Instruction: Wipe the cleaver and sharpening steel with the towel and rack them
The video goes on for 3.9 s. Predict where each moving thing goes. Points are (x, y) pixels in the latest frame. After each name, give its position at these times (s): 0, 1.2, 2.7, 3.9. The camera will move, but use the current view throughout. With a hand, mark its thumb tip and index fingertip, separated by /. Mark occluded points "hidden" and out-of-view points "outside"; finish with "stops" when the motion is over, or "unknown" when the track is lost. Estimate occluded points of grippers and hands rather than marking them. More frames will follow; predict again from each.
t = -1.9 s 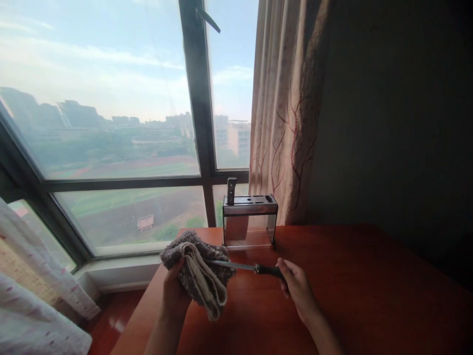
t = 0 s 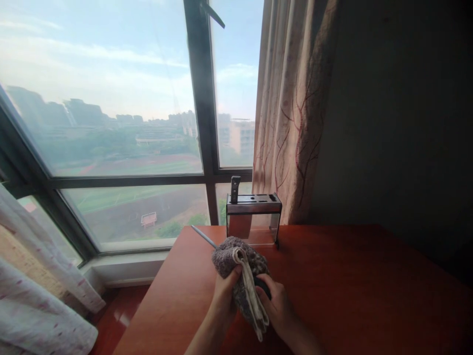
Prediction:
grey-brown folded towel: (244, 276) (259, 262) (291, 252) (286, 254)
sharpening steel with black handle: (234, 259) (227, 264) (262, 264) (260, 267)
left hand: (241, 266)/(240, 259) (252, 272)/(247, 254) (249, 268)/(253, 268) (259, 275)/(261, 283)
right hand: (255, 287)/(250, 286) (266, 277)/(254, 260) (296, 247)/(293, 239) (289, 259)/(288, 247)

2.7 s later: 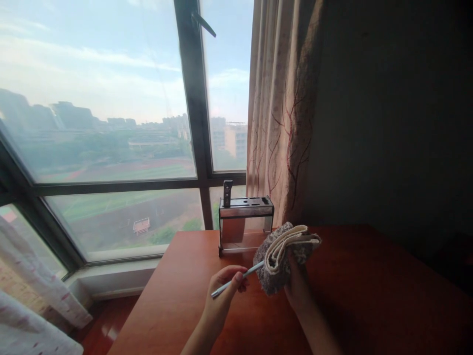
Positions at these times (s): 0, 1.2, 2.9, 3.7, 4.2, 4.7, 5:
grey-brown folded towel: (284, 254) (279, 257) (275, 259) (279, 266) (275, 261) stops
sharpening steel with black handle: (255, 268) (253, 272) (252, 279) (256, 279) (248, 281) (250, 279) (253, 280)
left hand: (241, 273)/(246, 272) (252, 279)/(254, 287) (255, 282)/(257, 290) (252, 283)/(255, 298) (253, 285)/(252, 293) (252, 279)/(252, 295) (254, 279)/(254, 295)
right hand: (289, 249)/(286, 242) (282, 262)/(281, 250) (271, 258)/(273, 252) (281, 264)/(279, 260) (274, 260)/(277, 248) (267, 264)/(272, 260) (268, 268)/(274, 259)

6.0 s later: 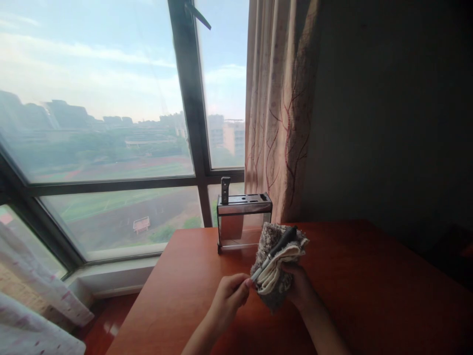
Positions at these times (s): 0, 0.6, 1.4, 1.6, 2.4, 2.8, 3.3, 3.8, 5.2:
grey-brown folded towel: (277, 262) (280, 252) (281, 255) (288, 261) (292, 251) (300, 248) (302, 247) (287, 250) (292, 257)
sharpening steel with black handle: (255, 277) (250, 280) (259, 285) (268, 294) (266, 280) (270, 280) (268, 277) (263, 277) (267, 283)
left hand: (251, 279)/(253, 294) (254, 282)/(256, 290) (260, 284)/(257, 302) (266, 290)/(267, 313) (262, 285)/(260, 300) (263, 288)/(264, 305) (261, 287)/(258, 302) (258, 282)/(262, 298) (264, 289)/(268, 301)
right hand: (280, 262)/(273, 257) (278, 255)/(280, 243) (284, 255)/(280, 250) (294, 260)/(288, 259) (300, 244)/(292, 240) (311, 245)/(304, 241) (310, 247)/(301, 243) (291, 253)/(287, 246) (300, 257)/(295, 255)

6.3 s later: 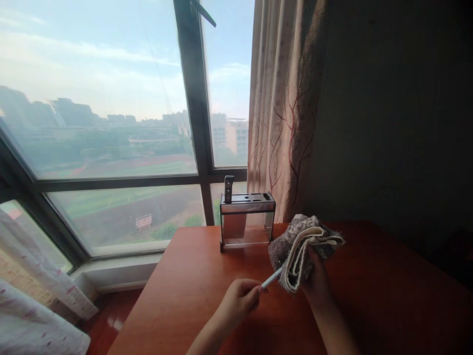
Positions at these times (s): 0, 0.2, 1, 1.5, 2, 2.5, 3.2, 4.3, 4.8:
grey-brown folded towel: (302, 249) (300, 249) (303, 249) (301, 248) (304, 249) (298, 249) (300, 249) (284, 257) (280, 262)
sharpening steel with black handle: (271, 279) (265, 272) (264, 271) (260, 270) (262, 273) (257, 269) (260, 273) (261, 279) (265, 286)
left hand: (265, 286)/(268, 299) (258, 282)/(258, 287) (255, 280)/(256, 287) (250, 277)/(247, 282) (253, 279)/(252, 291) (248, 277)/(245, 279) (252, 282)/(248, 287) (262, 282)/(261, 296) (261, 285)/(260, 306)
right hand: (307, 247)/(302, 242) (302, 245)/(302, 237) (312, 244)/(305, 238) (305, 244)/(307, 236) (311, 244)/(309, 236) (303, 245)/(303, 237) (306, 244)/(304, 237) (284, 251)/(283, 252) (285, 262)/(279, 255)

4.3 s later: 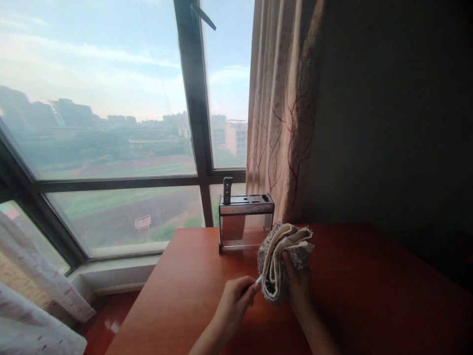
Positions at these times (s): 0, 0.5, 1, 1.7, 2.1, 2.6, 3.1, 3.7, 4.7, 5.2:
grey-brown folded towel: (282, 258) (278, 264) (273, 259) (278, 263) (273, 261) (271, 263) (274, 263) (287, 257) (295, 249) (293, 255)
sharpening steel with black handle: (259, 281) (263, 288) (250, 275) (260, 283) (258, 280) (253, 273) (254, 272) (260, 279) (255, 274) (263, 282)
left hand: (260, 284)/(259, 298) (259, 287)/(257, 308) (253, 279)/(257, 282) (256, 283)/(256, 304) (259, 281)/(259, 299) (254, 280)/(255, 291) (254, 279)/(257, 288) (257, 283)/(258, 296) (251, 281)/(253, 279) (259, 286)/(259, 302)
right hand: (282, 252)/(281, 253) (283, 264)/(277, 256) (271, 257)/(275, 250) (279, 265)/(280, 255) (275, 264)/(277, 253) (272, 265)/(272, 254) (273, 259)/(276, 255) (296, 258)/(289, 253) (295, 248)/(295, 240) (295, 253)/(291, 248)

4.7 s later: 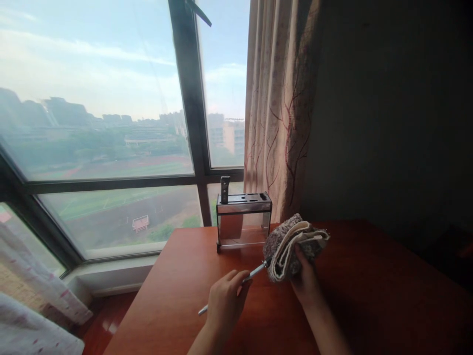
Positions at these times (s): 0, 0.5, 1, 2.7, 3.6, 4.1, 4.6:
grey-brown folded towel: (293, 248) (291, 253) (293, 260) (282, 259) (272, 260) (267, 263) (260, 267)
sharpening steel with black handle: (253, 273) (261, 281) (264, 290) (265, 286) (249, 275) (245, 261) (237, 256)
left hand: (249, 280)/(252, 278) (258, 285)/(257, 300) (261, 289)/(264, 311) (261, 284)/(265, 307) (253, 275)/(257, 278) (244, 270)/(244, 266) (239, 268)/(239, 257)
right hand: (293, 246)/(293, 239) (293, 251)/(289, 246) (298, 257)/(289, 256) (288, 258)/(277, 257) (268, 258)/(272, 254) (270, 258)/(263, 252) (264, 267)/(257, 260)

